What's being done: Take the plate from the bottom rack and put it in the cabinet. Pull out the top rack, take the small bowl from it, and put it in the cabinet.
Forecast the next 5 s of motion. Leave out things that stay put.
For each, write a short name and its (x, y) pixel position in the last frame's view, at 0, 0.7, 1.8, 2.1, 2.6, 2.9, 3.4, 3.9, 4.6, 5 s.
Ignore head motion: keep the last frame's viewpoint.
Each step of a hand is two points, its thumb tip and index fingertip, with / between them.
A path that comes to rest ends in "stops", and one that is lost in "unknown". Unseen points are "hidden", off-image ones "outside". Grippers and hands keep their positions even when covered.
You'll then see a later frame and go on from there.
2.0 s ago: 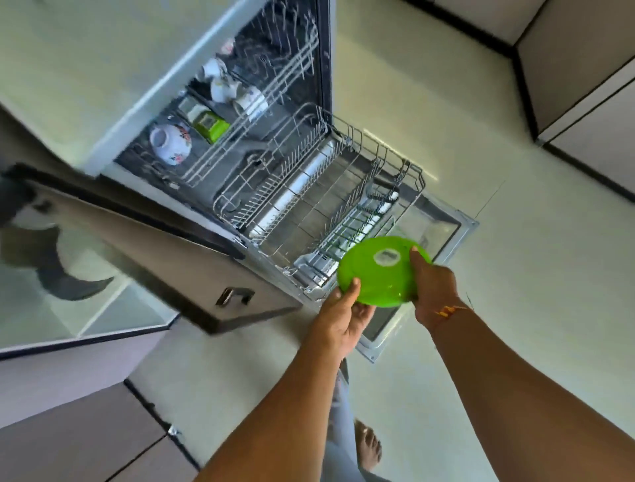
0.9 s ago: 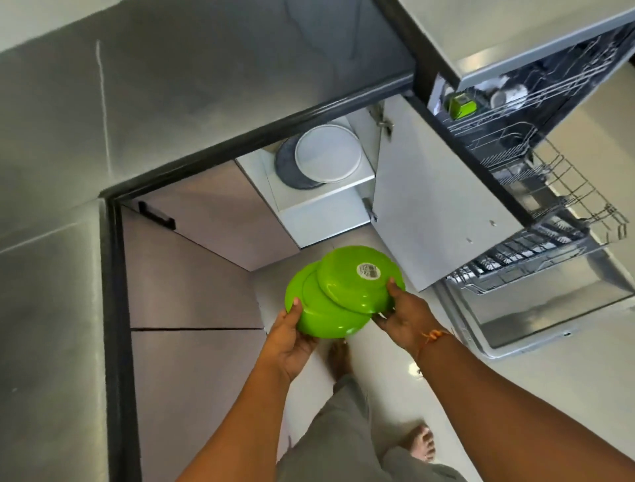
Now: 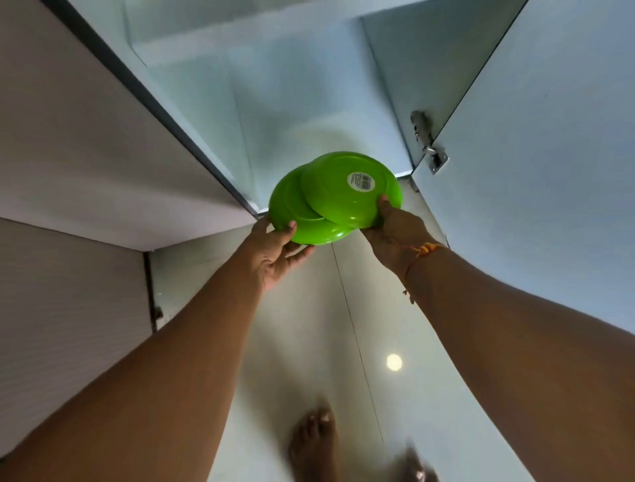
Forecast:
green plastic plate: (351, 189) (354, 142) (424, 21) (424, 21) (424, 21) (424, 21) hidden hidden hidden hidden
green plastic plate: (303, 212) (290, 154) (284, 80) (284, 80) (284, 80) (284, 80) hidden hidden hidden hidden
cabinet door with black handle: (546, 169) (546, 169) (546, 169) (546, 169) (533, 153) (448, 131) (406, 97) (399, 110) (366, 134) (366, 134)
left hand: (299, 225)/(285, 215) (298, 177)/(281, 174) (469, 441)/(350, 272) unknown
right hand: (378, 198)/(375, 201) (366, 163)/(365, 165) (561, 358)/(535, 265) unknown

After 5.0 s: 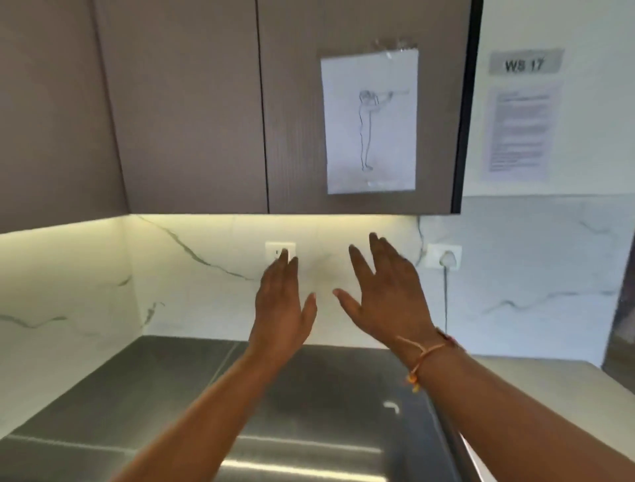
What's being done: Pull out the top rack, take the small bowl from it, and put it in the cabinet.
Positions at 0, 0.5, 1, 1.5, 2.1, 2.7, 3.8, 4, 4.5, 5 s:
cabinet door with paper drawing: (362, 104) (362, 104) (330, 90) (326, 83) (514, 16) outside (587, 221) hidden hidden hidden
left hand: (316, 294)/(294, 257) (301, 209)/(289, 208) (287, 217)/(287, 209) (284, 233)/(276, 219) (475, 308)/(480, 264) (623, 293)/(589, 219) outside outside outside outside
right hand: (336, 289)/(357, 250) (321, 204)/(330, 167) (304, 218)/(309, 187) (284, 220)/(295, 185) (558, 246)/(479, 208) outside outside outside outside outside

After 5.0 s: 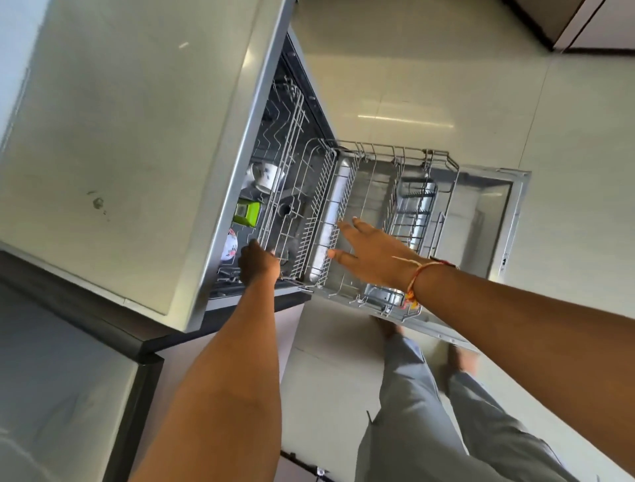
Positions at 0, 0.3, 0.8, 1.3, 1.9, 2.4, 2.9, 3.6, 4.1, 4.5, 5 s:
upper wire dishwasher rack: (263, 184) (263, 184) (263, 184) (283, 182) (314, 192) (327, 196) (347, 202) (338, 205) stops
small white square bowl: (239, 210) (239, 210) (239, 210) (239, 210) (239, 210) (239, 210) (239, 210) (239, 210) (349, 230) (342, 227) (330, 237)
small green square bowl: (249, 212) (249, 212) (249, 212) (249, 212) (249, 212) (249, 212) (249, 212) (249, 212) (384, 247) (381, 245) (376, 240)
left hand: (271, 252)/(254, 243) (264, 247)/(270, 248) (269, 251)/(275, 249) (303, 265)/(309, 263) (365, 272)/(370, 271) (394, 284)/(399, 282) (418, 298)/(423, 297) (355, 258)/(339, 238) (362, 244)/(338, 233) (357, 241)/(331, 228) (348, 249)/(313, 235)
right hand: (329, 251)/(339, 218) (328, 240)/(342, 221) (299, 206)/(314, 218) (322, 221)/(325, 223) (374, 219)/(379, 225) (401, 228)/(407, 237) (430, 232)/(433, 245) (371, 259)/(383, 234) (360, 246)/(403, 244) (357, 243)/(398, 242) (352, 246)/(382, 244)

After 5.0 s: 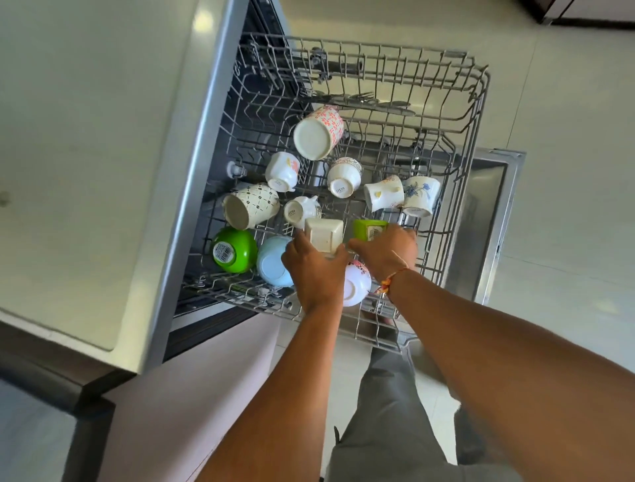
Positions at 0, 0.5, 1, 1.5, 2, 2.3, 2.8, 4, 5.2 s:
left hand: (344, 246)/(300, 229) (347, 379)/(249, 360) unknown
right hand: (347, 242)/(380, 237) (400, 345)/(430, 241) unknown

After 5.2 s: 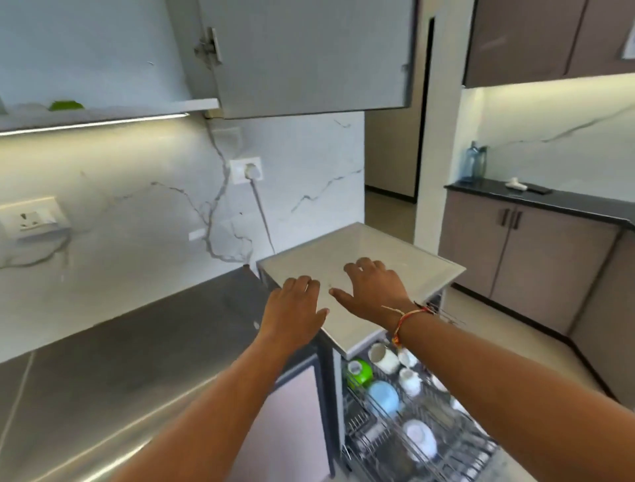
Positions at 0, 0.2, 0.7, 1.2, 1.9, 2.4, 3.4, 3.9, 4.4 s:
light blue bowl: (383, 398) (383, 398) (383, 398) (383, 398) (385, 401) (409, 377) (101, 213) (43, 84) (96, 97)
white bowl with red flowers: (419, 439) (419, 439) (419, 439) (419, 439) (414, 439) (441, 415) (214, 196) (123, 66) (137, 83)
left hand: (329, 306)/(317, 284) (399, 366)/(381, 343) (444, 436)/(422, 408) (412, 407)/(403, 376) (389, 415)/(386, 384) (420, 395)/(403, 359) (146, 236)/(52, 186) (59, 92)/outside (108, 92)/(74, 85)
right hand: (331, 289)/(346, 270) (415, 356)/(425, 335) (496, 449)/(503, 431) (461, 444)/(450, 412) (421, 442)/(407, 421) (443, 440)/(443, 395) (197, 241)/(227, 153) (102, 87)/(142, 46) (127, 84)/(151, 85)

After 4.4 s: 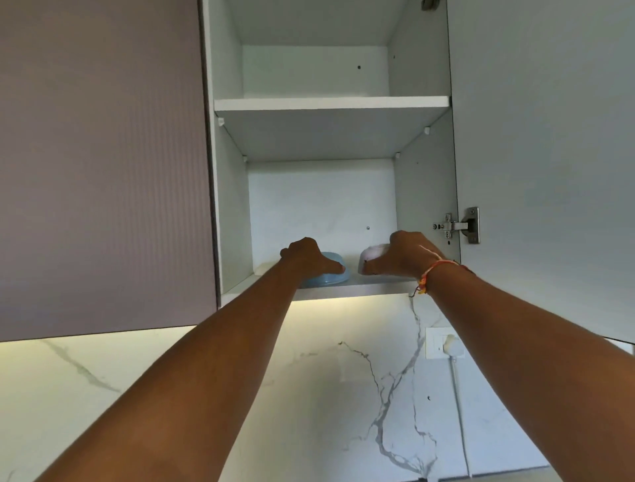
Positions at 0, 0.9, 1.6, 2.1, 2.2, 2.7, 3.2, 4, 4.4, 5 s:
light blue bowl: (328, 269) (344, 266) (342, 262) (329, 264) (329, 264) (329, 264) hidden hidden hidden hidden
left hand: (343, 267)/(314, 258) (337, 268)/(339, 265) (340, 267)/(335, 258) (373, 311)/(367, 299) (394, 371)/(385, 356) outside unknown
right hand: (367, 264)/(389, 264) (363, 267)/(382, 255) (369, 265)/(365, 267) (387, 306)/(395, 293) (417, 371)/(427, 352) outside unknown

